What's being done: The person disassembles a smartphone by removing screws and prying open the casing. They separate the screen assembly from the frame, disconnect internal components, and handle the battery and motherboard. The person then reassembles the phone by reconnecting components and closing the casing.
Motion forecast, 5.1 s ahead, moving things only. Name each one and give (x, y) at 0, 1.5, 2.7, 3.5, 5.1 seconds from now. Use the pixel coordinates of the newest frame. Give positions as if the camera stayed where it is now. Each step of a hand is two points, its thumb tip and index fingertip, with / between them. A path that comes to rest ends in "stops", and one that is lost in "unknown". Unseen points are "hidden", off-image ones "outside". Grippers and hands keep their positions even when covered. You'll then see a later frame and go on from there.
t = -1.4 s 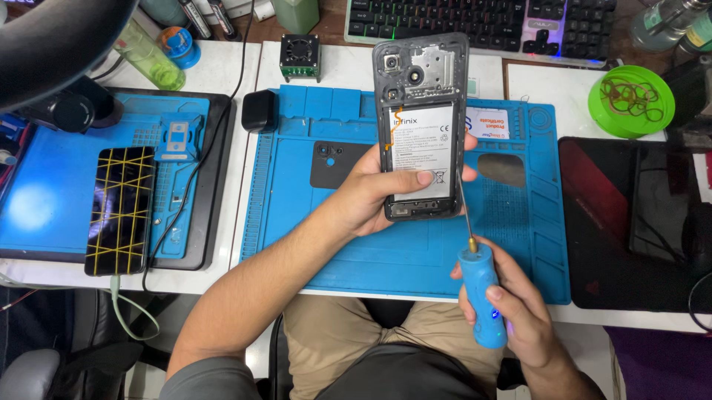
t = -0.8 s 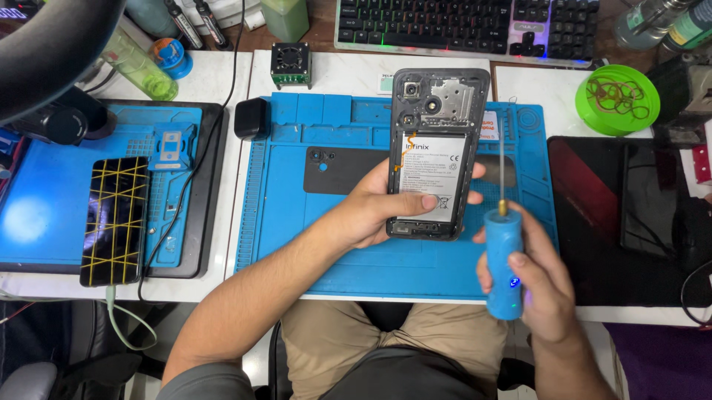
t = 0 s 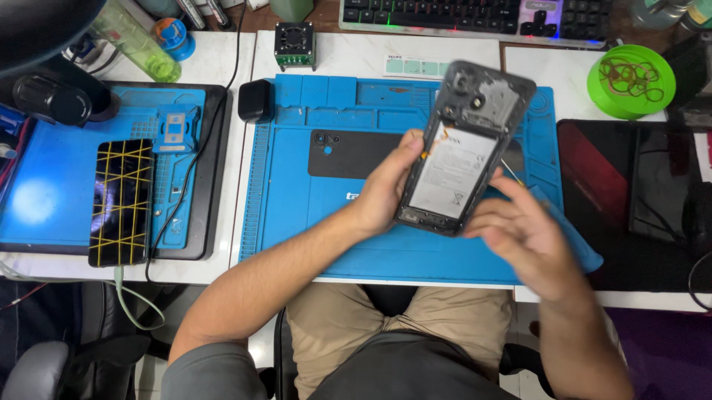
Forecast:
opened smartphone with exposed battery: (464, 149) (424, 211) (431, 207) (426, 215) (426, 215)
blue rotary tool with metal rod: (565, 231) (565, 231) (512, 132) (177, 28) (187, 37)
left hand: (415, 137)/(451, 149) (440, 156)/(437, 150) (381, 210)/(376, 181) (384, 210)/(392, 187) (456, 264)/(486, 194)
right hand: (483, 230)/(485, 173) (461, 261)/(455, 213) (506, 141)/(536, 89) (164, 33)/outside outside

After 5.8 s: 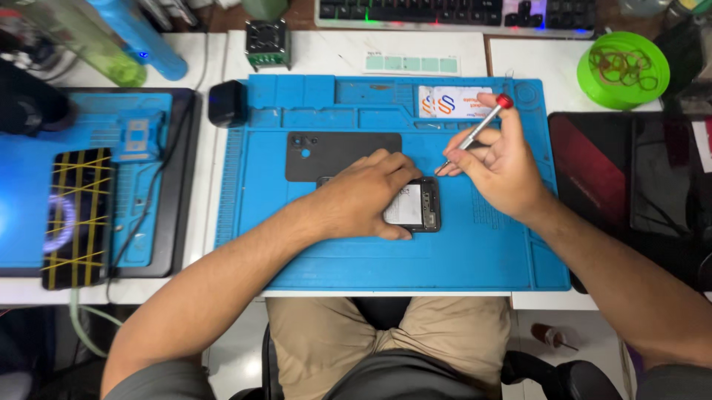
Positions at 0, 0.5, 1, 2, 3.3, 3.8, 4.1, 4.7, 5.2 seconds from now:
opened smartphone with exposed battery: (389, 204) (392, 212) (392, 213) (391, 218) (389, 218) (393, 224) (383, 225) stops
silver screwdriver with red cap: (475, 131) (464, 142) (449, 156) (457, 150) (458, 156) (461, 161) (463, 154) (487, 142) (494, 142)
left hand: (401, 241)/(417, 178) (402, 243)/(414, 176) (404, 243)/(417, 178) (405, 245)/(418, 179) (406, 247)/(420, 185) (415, 249)/(424, 193) (426, 206)/(429, 191) (430, 197)/(433, 190) (429, 207)/(434, 193)
right hand: (455, 154)/(479, 100) (448, 166)/(478, 107) (455, 165)/(455, 137) (461, 158)/(467, 126) (464, 161)/(467, 130) (466, 164)/(471, 134) (457, 162)/(476, 122) (481, 148)/(510, 107) (483, 150)/(516, 109)

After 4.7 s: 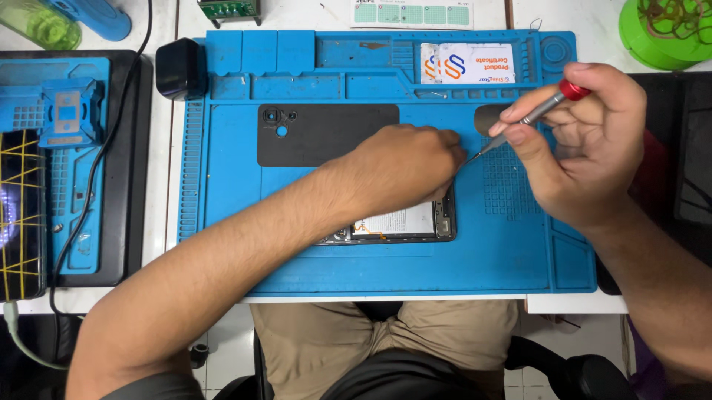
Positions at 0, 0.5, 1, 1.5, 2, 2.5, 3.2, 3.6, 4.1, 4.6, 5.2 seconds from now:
opened smartphone with exposed battery: (382, 213) (382, 213) (382, 213) (380, 207) (384, 205) (380, 210) (380, 210) (384, 209) (373, 194) (373, 193) (369, 187)
silver screwdriver with red cap: (525, 120) (537, 120) (492, 146) (456, 154) (495, 134) (482, 140) (473, 143) (478, 171) (473, 180) (463, 198) (467, 196)
black phone back cover: (328, 134) (328, 134) (328, 134) (328, 134) (328, 134) (328, 134) (300, 132) stops
left hand: (439, 179)/(443, 171) (437, 191)/(443, 173) (394, 142)/(389, 127) (366, 73)/(375, 63) (420, 238)/(433, 150) (410, 208)/(428, 159) (362, 170)/(371, 150) (416, 251)/(437, 170) (400, 237)/(422, 165) (403, 235)/(425, 164) (437, 230)/(448, 209)
right hand: (514, 126)/(569, 72) (518, 128)/(579, 77) (485, 152)/(497, 110) (437, 250)/(434, 167) (488, 148)/(481, 108) (463, 151)/(503, 92) (460, 156)/(484, 108) (469, 186)/(486, 129) (463, 197)/(479, 141) (448, 216)/(465, 174) (460, 206)/(462, 177)

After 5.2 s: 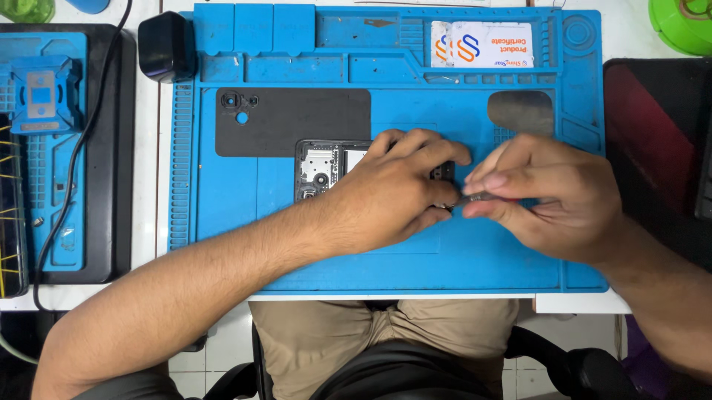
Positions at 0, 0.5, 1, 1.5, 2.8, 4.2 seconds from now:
silver screwdriver with red cap: (481, 198) (477, 195) (482, 200) (482, 203) (483, 195) (495, 183)
left hand: (445, 228)/(457, 206) (444, 223)/(452, 204) (441, 225)/(447, 211) (440, 225)/(446, 209) (441, 213)/(450, 203) (337, 144)/(341, 137)
right hand: (471, 206)/(478, 179) (480, 198)/(484, 173) (477, 208)/(487, 182) (485, 215)/(494, 194) (471, 211)/(494, 172) (481, 203)/(513, 141)

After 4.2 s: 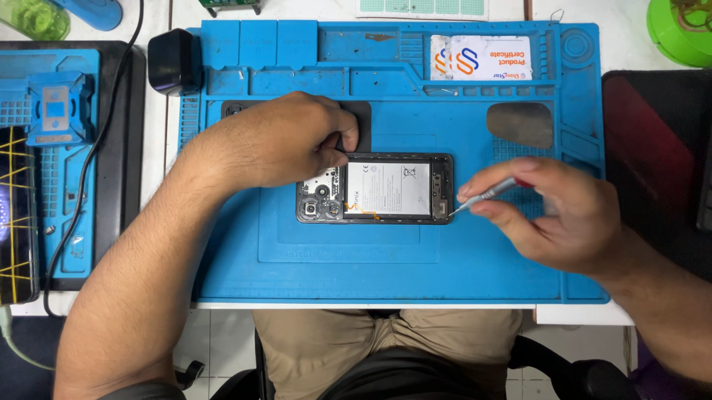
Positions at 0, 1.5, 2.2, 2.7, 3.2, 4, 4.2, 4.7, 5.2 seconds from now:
opened smartphone with exposed battery: (375, 189) (374, 188) (376, 191) (376, 191) (388, 190) (467, 192) (468, 194) stops
silver screwdriver with red cap: (487, 194) (526, 168) (561, 100) (483, 157) (476, 136) (520, 111) (479, 115) (462, 128) (449, 149)
left hand: (338, 160)/(341, 153) (439, 232)/(449, 211) (415, 139)/(409, 126) (359, 73)/(357, 72) (332, 114)/(331, 76) (387, 237)/(409, 145) (388, 238)/(412, 149) stops
right hand: (476, 214)/(501, 154) (508, 184)/(572, 123) (547, 113)/(622, 31) (480, 175)/(519, 104) (442, 237)/(452, 149) (510, 125)/(507, 79) (472, 123)/(507, 59) (458, 135)/(476, 85) (451, 152)/(453, 123)

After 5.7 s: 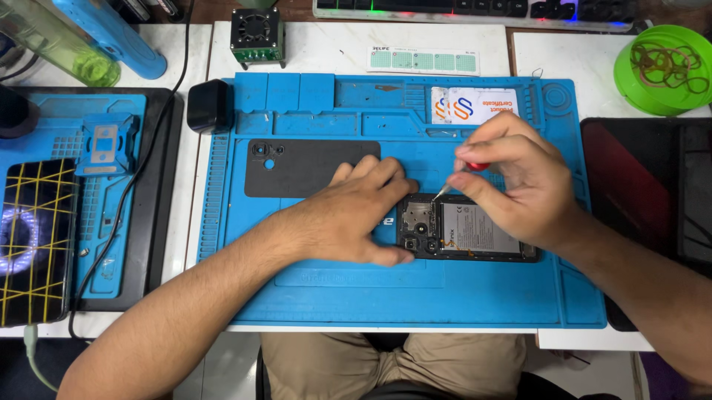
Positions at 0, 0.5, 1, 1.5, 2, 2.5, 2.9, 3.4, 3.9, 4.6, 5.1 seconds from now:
opened smartphone with exposed battery: (468, 228) (461, 227) (463, 230) (463, 229) (461, 230) (459, 235) stops
silver screwdriver with red cap: (457, 179) (451, 176) (454, 178) (453, 178) (451, 178) (460, 205) (452, 184) (450, 200) (435, 229) (449, 234) (438, 251)
left hand: (401, 267)/(411, 188) (400, 208)/(420, 195) (405, 208)/(421, 197) (413, 208)/(427, 200) (425, 214)/(425, 199) (381, 163)/(381, 153) (364, 147)/(368, 132) (370, 141)/(375, 133) (376, 136)/(378, 126) (396, 220)/(418, 189) (408, 277)/(431, 194)
right hand: (455, 182)/(456, 149) (458, 184)/(455, 156) (458, 185)/(456, 154) (456, 186)/(452, 153) (448, 187)/(457, 149) (457, 211)/(478, 167) (451, 188)/(475, 147) (453, 201)/(470, 158) (439, 229)/(447, 188) (448, 237)/(451, 200) (436, 265)/(440, 242)

